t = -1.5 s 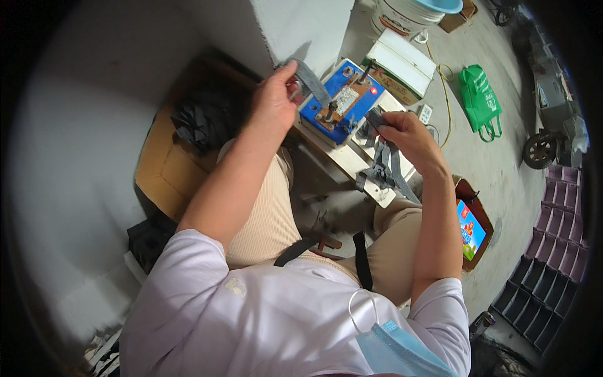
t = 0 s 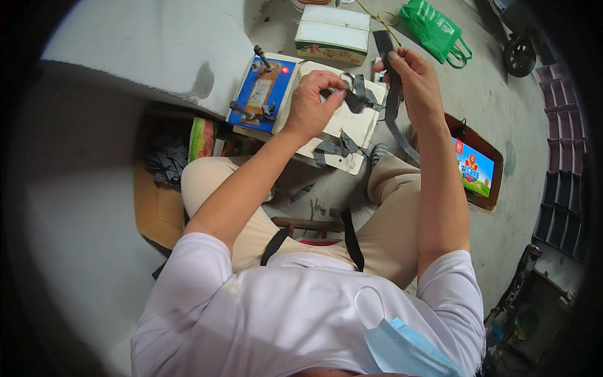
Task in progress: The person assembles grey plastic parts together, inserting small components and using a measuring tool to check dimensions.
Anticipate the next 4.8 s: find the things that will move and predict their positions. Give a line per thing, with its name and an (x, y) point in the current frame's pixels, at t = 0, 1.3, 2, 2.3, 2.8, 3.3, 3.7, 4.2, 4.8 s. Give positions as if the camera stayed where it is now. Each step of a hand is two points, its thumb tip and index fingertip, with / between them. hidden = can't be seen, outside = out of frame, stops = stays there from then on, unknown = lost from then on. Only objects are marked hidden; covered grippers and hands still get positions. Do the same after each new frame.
long grey fabric strap: (393, 92) (342, 103) (349, 84) (330, 101) (329, 105) (301, 90) (268, 71) (264, 76) (270, 80)
second grey fabric strap: (358, 98) (324, 108) (319, 98) (307, 88) hidden hidden hidden hidden hidden
left hand: (341, 94)/(342, 89) (331, 109)/(341, 87) (309, 86)/(317, 84) (303, 85)/(309, 76) (305, 85)/(318, 84) (275, 72)/(289, 69) (206, 66)/(208, 67) (213, 78)/(214, 80) (211, 79)/(213, 81)
right hand: (391, 55)/(384, 55) (342, 93)/(338, 97) (343, 71)/(341, 77) (321, 81)/(319, 89) (317, 80)/(316, 90) (299, 98)/(299, 94) (299, 81)/(302, 83) (282, 74)/(287, 83) (289, 81)/(293, 87)

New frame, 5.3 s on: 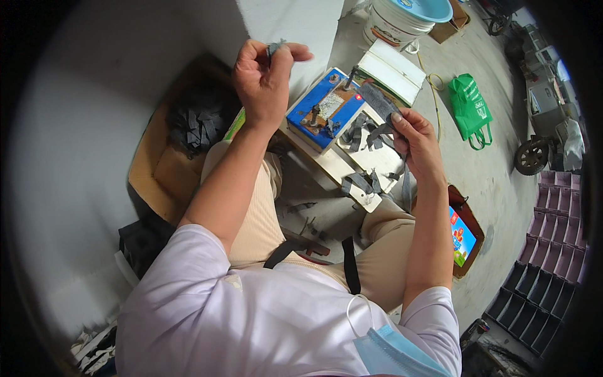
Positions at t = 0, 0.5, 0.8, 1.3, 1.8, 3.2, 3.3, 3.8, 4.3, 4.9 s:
long grey fabric strap: (386, 111) (377, 115) (359, 101) (343, 97) (342, 98) (357, 114) (348, 108) (337, 96) stops
short grey strap pieces: (274, 50) (335, 100) (296, 101) (295, 107) (296, 105) (327, 119) (315, 108) (289, 89) (293, 93) (295, 93)
left hand: (291, 50)/(286, 55) (360, 94)/(350, 107) (312, 62)/(300, 74) (294, 64)/(286, 72) (291, 64)/(283, 72) (337, 85)/(335, 86) (321, 74)/(316, 72) (291, 60)/(282, 66) (292, 66)/(286, 74) (288, 65)/(284, 73)
right hand: (395, 116)/(391, 116) (386, 123)/(381, 121) (379, 126)/(376, 127) (364, 111)/(360, 118) (362, 108)/(358, 114) (360, 117)/(355, 118) (361, 118)/(355, 119) (354, 105)/(352, 110) stops

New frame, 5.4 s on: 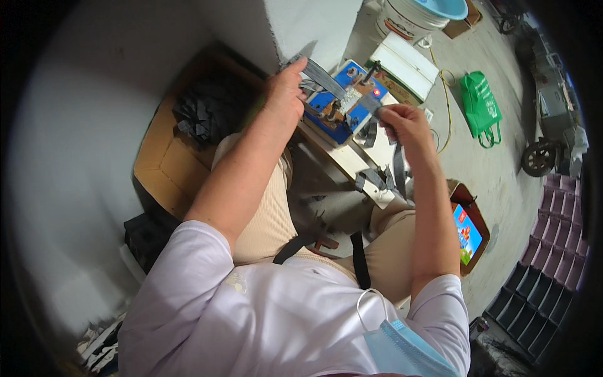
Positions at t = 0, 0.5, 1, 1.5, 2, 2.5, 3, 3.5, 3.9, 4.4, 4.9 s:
long grey fabric strap: (396, 146) (425, 188) (447, 163) (454, 155) (439, 181) (444, 172) (426, 160) (410, 158) (410, 159) (380, 100) (362, 87)
second grey fabric strap: hidden (385, 126) (385, 126) (401, 136) (420, 162) (405, 157) (398, 153) (394, 133) (389, 132) (384, 132) (378, 131)
short grey strap pieces: (320, 80) (216, 97) hidden hidden hidden hidden hidden hidden hidden hidden hidden
left hand: (307, 58)/(300, 61) (203, 81)/(198, 87) (283, 90)/(282, 79) (385, 137)/(381, 133) (426, 164)/(434, 157) (388, 158)/(388, 153) (398, 132)/(402, 126) (395, 120)/(403, 127) (408, 129)/(411, 121) (322, 55)/(324, 58) (307, 56)/(308, 58)
right hand: (384, 112)/(380, 114) (427, 180)/(422, 161) (456, 165)/(455, 155) (466, 151)/(458, 143) (429, 161)/(425, 155) (445, 168)/(440, 168) (429, 150)/(427, 131) (412, 137)/(407, 131) (409, 142)/(410, 130) (405, 123)/(403, 130) (385, 102)/(384, 111)

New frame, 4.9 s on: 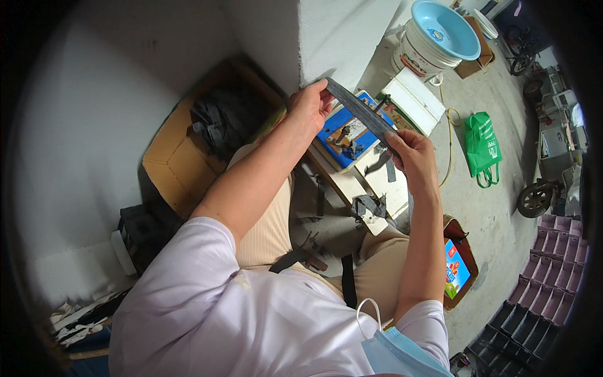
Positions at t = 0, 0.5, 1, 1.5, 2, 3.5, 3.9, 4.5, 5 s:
long grey fabric strap: (371, 118) (372, 119) (401, 149) (428, 163) (408, 149) (378, 132) (370, 121) (364, 119) (395, 161)
second grey fabric strap: (381, 160) (381, 158) (381, 151) (400, 166) (397, 177) (386, 175) (369, 154) (363, 154) (365, 169)
short grey strap pieces: hidden hidden (339, 95) (324, 111) (374, 148) (308, 90) (318, 123) (323, 118) (328, 99)
left hand: (326, 82)/(326, 83) (322, 80)/(321, 81) (322, 78)/(321, 79) (329, 76)/(336, 86) (400, 157)/(394, 158) (334, 87)/(325, 95) (326, 85)/(319, 91) (318, 84)/(315, 89) (316, 85)/(313, 90)
right hand: (390, 133)/(388, 141) (390, 132)/(386, 138) (400, 137)/(396, 143) (435, 145)/(418, 133) (416, 155)/(405, 155) (393, 152)/(390, 154) (389, 133)/(386, 137) (379, 126)/(377, 132) (384, 137)/(381, 142)

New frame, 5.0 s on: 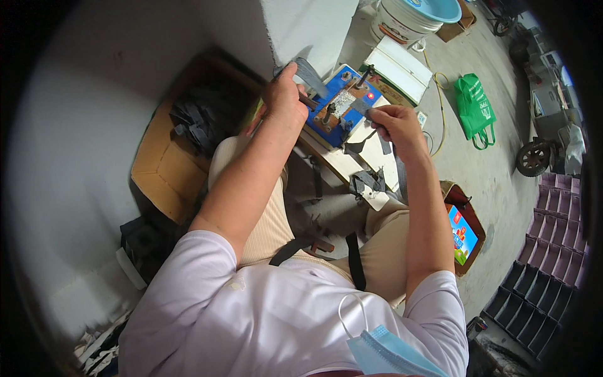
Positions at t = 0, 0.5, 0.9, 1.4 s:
long grey fabric strap: (388, 134) (435, 158) (440, 160) (439, 169)
second grey fabric strap: (358, 146) (403, 157) (419, 154) (413, 148)
short grey strap pieces: (309, 78) (212, 107) hidden hidden
left hand: (295, 65)/(292, 71) (208, 87)/(201, 92) (408, 174)/(415, 150) (394, 154)/(398, 159)
right hand: (374, 110)/(372, 115) (450, 127)/(442, 127) (458, 130)/(450, 128) (461, 137)/(453, 139)

